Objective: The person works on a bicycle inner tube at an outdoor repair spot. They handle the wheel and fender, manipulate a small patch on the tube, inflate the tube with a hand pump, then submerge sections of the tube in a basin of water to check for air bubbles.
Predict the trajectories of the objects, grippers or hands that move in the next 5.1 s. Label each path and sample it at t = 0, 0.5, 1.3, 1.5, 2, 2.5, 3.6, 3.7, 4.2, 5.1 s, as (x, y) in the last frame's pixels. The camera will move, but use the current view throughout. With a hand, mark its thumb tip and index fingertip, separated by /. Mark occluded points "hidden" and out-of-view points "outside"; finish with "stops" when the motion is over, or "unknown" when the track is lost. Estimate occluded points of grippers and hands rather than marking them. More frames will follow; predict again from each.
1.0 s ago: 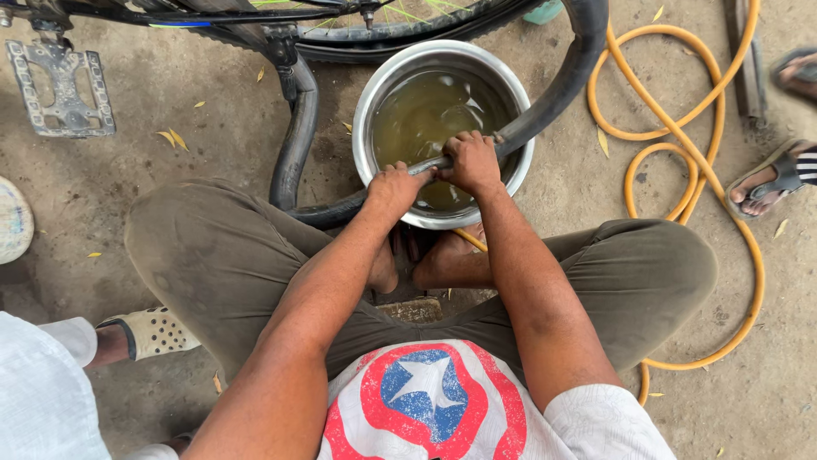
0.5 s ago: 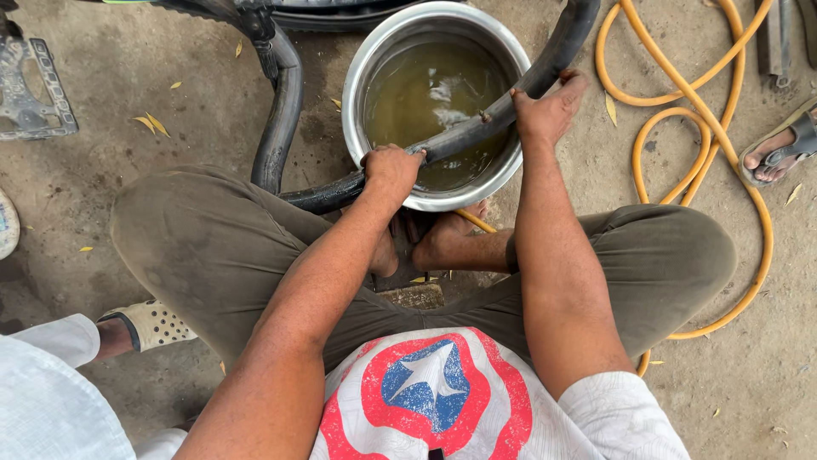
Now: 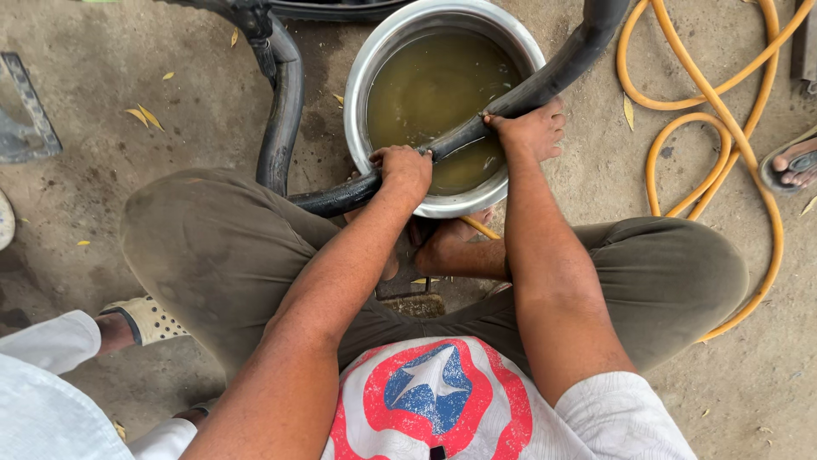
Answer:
black rubber bicycle inner tube: (453, 138) (456, 139) (454, 140) (456, 137) (456, 138) (458, 137) (470, 148) (472, 142) (462, 137) (458, 127)
left hand: (412, 170)/(419, 155) (415, 176)/(414, 171) (410, 182)/(419, 171) (410, 181)/(420, 171) (410, 179)/(421, 170) (423, 179)/(433, 155) (433, 200)/(462, 159) (434, 193)/(467, 157) (434, 187)/(454, 156) (437, 185)/(452, 153)
right hand: (485, 119)/(564, 97) (480, 113)/(568, 91) (475, 105)/(568, 81) (475, 104)/(569, 80) (475, 104)/(568, 82) (475, 103)/(568, 71) (474, 88)/(535, 54) (475, 94)/(536, 51) (477, 108)/(542, 26) (472, 97)/(546, 32)

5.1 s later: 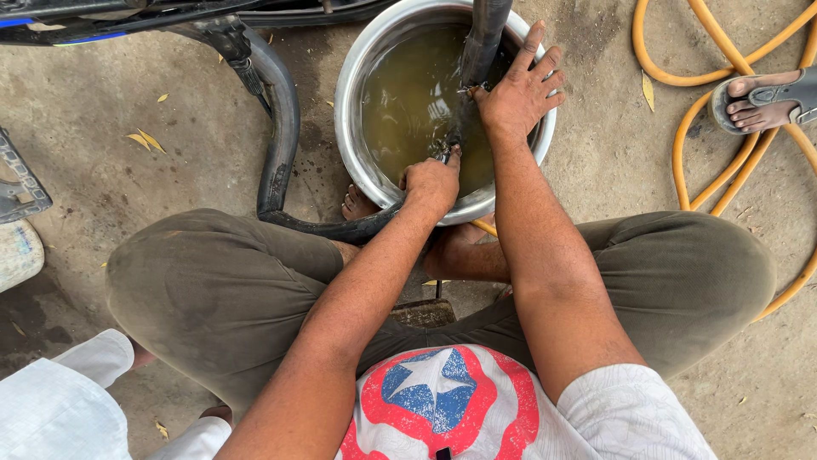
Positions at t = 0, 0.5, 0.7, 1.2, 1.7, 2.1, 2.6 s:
black rubber bicycle inner tube: (460, 123) (460, 123) (460, 121) (460, 120) (458, 120) (471, 123) (550, 118)
left hand: (442, 184)/(456, 149) (442, 185)/(455, 147) (444, 181)/(456, 145) (443, 185)/(456, 146) (443, 186)/(456, 146) (436, 195)/(466, 141) (538, 165)/(583, 75)
right hand: (473, 88)/(549, 12) (470, 87)/(549, 11) (470, 87)/(549, 12) (471, 85)/(550, 12) (470, 85)/(549, 11) (482, 86)/(558, 23) (650, 44)/(636, 22)

